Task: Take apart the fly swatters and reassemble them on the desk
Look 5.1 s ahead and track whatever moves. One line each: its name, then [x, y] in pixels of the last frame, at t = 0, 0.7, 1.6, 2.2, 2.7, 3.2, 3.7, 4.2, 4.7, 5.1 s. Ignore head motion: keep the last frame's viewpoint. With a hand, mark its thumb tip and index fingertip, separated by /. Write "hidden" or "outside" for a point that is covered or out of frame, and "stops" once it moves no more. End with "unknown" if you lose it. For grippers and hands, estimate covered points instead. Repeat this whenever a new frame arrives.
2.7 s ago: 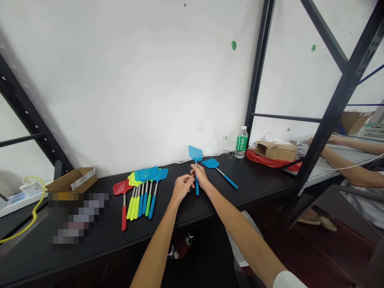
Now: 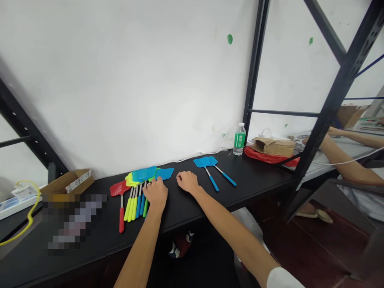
blue fly swatter: [157, 188] [176, 176] stops
left hand: [160, 184]/[161, 181] [175, 178]/[177, 170] [174, 178]/[175, 175] [174, 178]/[175, 174] [175, 178]/[175, 174] [175, 178]/[175, 174] [174, 177]/[174, 177] stops
right hand: [181, 178]/[178, 180] [177, 167]/[176, 169] [177, 169]/[180, 171] [180, 166]/[177, 168] [179, 167]/[177, 168] [177, 171]/[177, 169] [178, 169]/[179, 168] [182, 166]/[183, 166] [184, 164]/[185, 164] [184, 163]/[184, 164]

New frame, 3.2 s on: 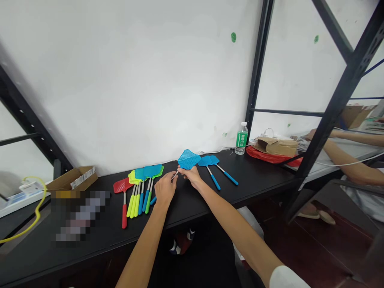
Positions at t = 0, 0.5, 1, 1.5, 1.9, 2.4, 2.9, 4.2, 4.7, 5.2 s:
right hand: [178, 169]/[179, 167] [180, 168]/[181, 166] [183, 164]/[184, 164] [185, 163]/[186, 163] [186, 162]/[186, 163] [180, 165]/[178, 170] [185, 161]/[182, 168] [179, 167]/[181, 178] stops

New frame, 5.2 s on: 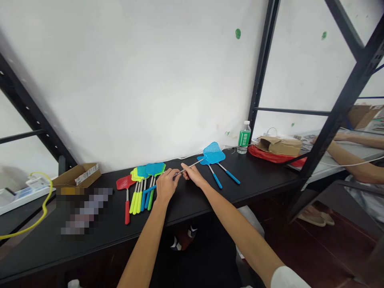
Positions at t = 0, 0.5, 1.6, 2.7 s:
left hand: [180, 174]/[180, 173] [181, 174]/[181, 172] [172, 173]/[174, 172] [162, 170]/[163, 169]

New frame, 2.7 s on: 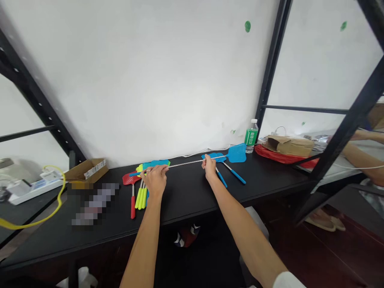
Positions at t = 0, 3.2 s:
blue fly swatter: [187, 163] [145, 169]
left hand: [167, 167]/[168, 166] [151, 166]/[152, 173]

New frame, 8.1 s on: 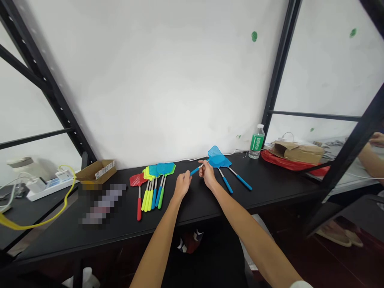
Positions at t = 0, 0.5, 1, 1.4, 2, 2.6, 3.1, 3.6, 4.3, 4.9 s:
blue fly swatter: [203, 166] [203, 164] [204, 162] [202, 160] [210, 169] [216, 173] stops
green fly swatter: [164, 183] [164, 183] [164, 183] [164, 183] [164, 183] [164, 183] [164, 186] [168, 187] [190, 172] [192, 170]
right hand: [206, 159]/[200, 161] [198, 165]/[197, 166] [200, 166]/[202, 162] [201, 167]/[202, 161] [208, 173]/[205, 170] [205, 172]/[203, 170] [200, 175]/[199, 175] [197, 174]/[193, 174] [194, 164]/[191, 167] unknown

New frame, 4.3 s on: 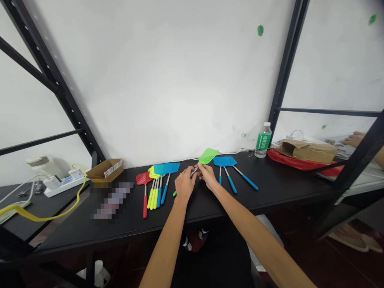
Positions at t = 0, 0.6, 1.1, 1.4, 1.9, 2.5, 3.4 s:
green fly swatter: [194, 171] [197, 170] [200, 166] [201, 164] [203, 164] [194, 161] [190, 160]
left hand: [195, 173]/[194, 170] [193, 172]/[194, 175] [192, 171]/[192, 171] [191, 172]/[191, 171] [194, 171]/[194, 171] [190, 167]/[189, 164] [175, 168]/[173, 167]

